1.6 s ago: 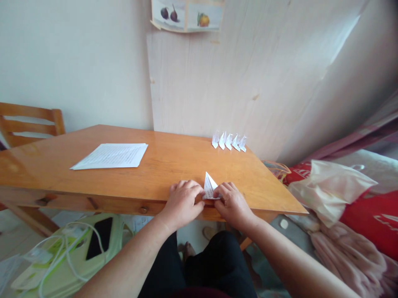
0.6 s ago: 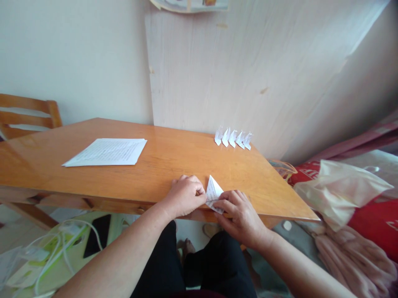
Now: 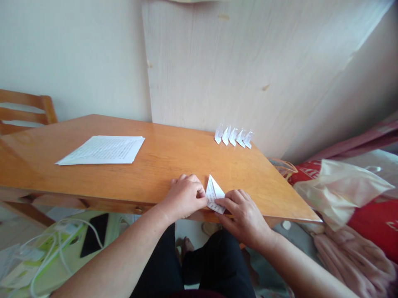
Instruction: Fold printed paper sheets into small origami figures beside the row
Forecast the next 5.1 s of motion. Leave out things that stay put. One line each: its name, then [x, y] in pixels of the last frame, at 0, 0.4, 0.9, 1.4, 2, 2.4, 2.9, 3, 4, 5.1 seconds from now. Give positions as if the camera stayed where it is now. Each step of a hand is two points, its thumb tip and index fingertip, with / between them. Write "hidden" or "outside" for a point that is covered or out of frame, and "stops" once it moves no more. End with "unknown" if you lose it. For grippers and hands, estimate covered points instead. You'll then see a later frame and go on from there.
left hand: [204, 199]/[201, 201] [203, 199]/[203, 201] [203, 199]/[204, 200] [202, 200]/[204, 201] [203, 196]/[203, 202] [204, 199]/[203, 201] [203, 199]/[203, 201] [204, 198]/[203, 201] [207, 198]/[206, 197] [211, 207]/[221, 203]
right hand: [218, 213]/[216, 206] [219, 213]/[215, 208] [216, 208]/[216, 208] [215, 200]/[222, 207] [215, 198]/[222, 202] [219, 196]/[220, 197] [225, 196]/[223, 194] stops

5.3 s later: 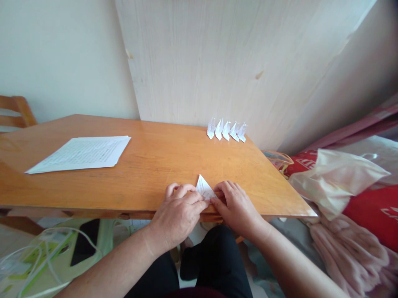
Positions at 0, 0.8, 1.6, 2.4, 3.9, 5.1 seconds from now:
left hand: [203, 210]/[210, 207] [201, 209]/[211, 205] [187, 208]/[200, 197] [188, 209]/[195, 198] [187, 211]/[197, 202] [201, 218]/[212, 205]
right hand: [215, 199]/[217, 197] [221, 207]/[212, 201] [208, 218]/[207, 209] [198, 222]/[199, 213] [217, 211]/[206, 202] [219, 217]/[221, 206]

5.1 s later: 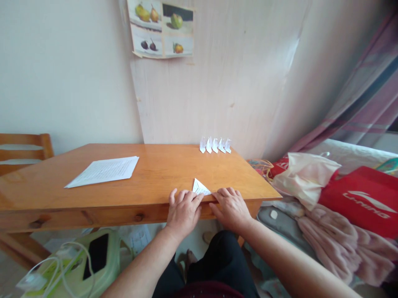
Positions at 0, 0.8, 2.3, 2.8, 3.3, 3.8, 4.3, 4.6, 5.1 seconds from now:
left hand: [199, 207]/[206, 196] [192, 209]/[197, 197] [192, 208]/[193, 196] [193, 198]/[196, 188] [191, 195]/[197, 190] [192, 197]/[196, 194] [192, 198]/[196, 197] [192, 202]/[196, 202] [197, 201]/[196, 200]
right hand: [212, 204]/[213, 198] [206, 208]/[207, 197] [210, 195]/[211, 190] [208, 195]/[208, 194] [207, 196]/[209, 197] [207, 199]/[209, 195] [208, 201]/[209, 194] [210, 198]/[210, 193] [206, 197]/[210, 189]

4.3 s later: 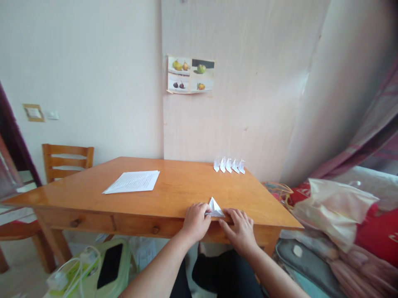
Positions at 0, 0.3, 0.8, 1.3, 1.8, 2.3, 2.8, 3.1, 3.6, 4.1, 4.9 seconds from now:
left hand: [207, 216]/[211, 215] [208, 220]/[211, 221] [212, 220]/[211, 219] [211, 219]/[210, 215] [212, 220]/[214, 219] [210, 221]/[211, 211] [210, 219]/[209, 210] [215, 220]/[209, 212] [206, 215]/[210, 207] [203, 205]/[210, 203] [205, 207]/[211, 205]
right hand: [222, 222]/[223, 213] [225, 218]/[224, 213] [221, 216]/[225, 209] [221, 213]/[221, 204] [227, 211]/[220, 204] [227, 211]/[222, 208] [226, 214]/[223, 214] [226, 214]/[224, 215] [225, 219]/[224, 221] [212, 224]/[210, 218] [220, 211]/[214, 208]

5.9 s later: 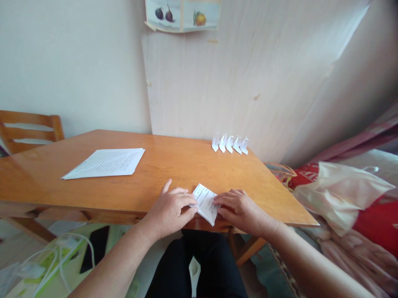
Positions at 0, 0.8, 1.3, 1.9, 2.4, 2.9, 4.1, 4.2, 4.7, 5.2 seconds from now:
folded printed paper: [206, 204] [205, 203] [202, 201] [201, 201] [201, 201] [202, 195] [204, 195] [204, 194] [207, 193] [206, 190]
left hand: [196, 209]/[199, 209] [193, 197]/[193, 202] [190, 198]/[193, 194] [187, 197]/[193, 190] [186, 195]/[187, 189] [188, 195]/[190, 185] [197, 199]/[200, 195] [197, 198]/[200, 195] [197, 199]/[201, 196] [197, 201]/[206, 196]
right hand: [219, 209]/[214, 206] [216, 205]/[211, 198] [213, 195]/[216, 201] [212, 191]/[215, 196] [211, 190]/[216, 196] [211, 191]/[216, 196] [212, 191]/[216, 197] [211, 191]/[216, 197] [229, 195]/[225, 198] [223, 197]/[222, 201]

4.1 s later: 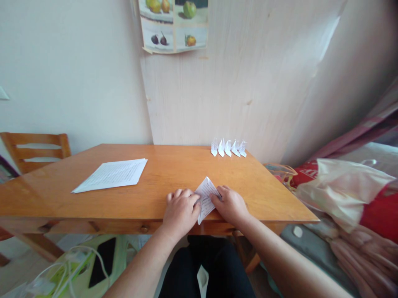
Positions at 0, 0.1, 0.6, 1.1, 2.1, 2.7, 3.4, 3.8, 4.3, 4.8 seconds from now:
folded printed paper: [206, 199] [206, 199] [208, 197] [207, 194] [209, 193] stops
left hand: [199, 203]/[201, 200] [198, 203]/[201, 200] [199, 204]/[203, 200] [199, 205]/[208, 200] [202, 204]/[212, 201] [202, 204]/[213, 200] [205, 204]/[216, 200] [209, 204]/[215, 200] [209, 204]/[213, 203] [206, 205]/[215, 200]
right hand: [213, 195]/[218, 200] [212, 195]/[218, 200] [230, 198]/[226, 201] [223, 199]/[223, 204] [221, 198]/[221, 203] [221, 195]/[220, 199] [219, 187]/[222, 197] [215, 192]/[216, 186] [217, 192]/[215, 184] [223, 190]/[222, 193]

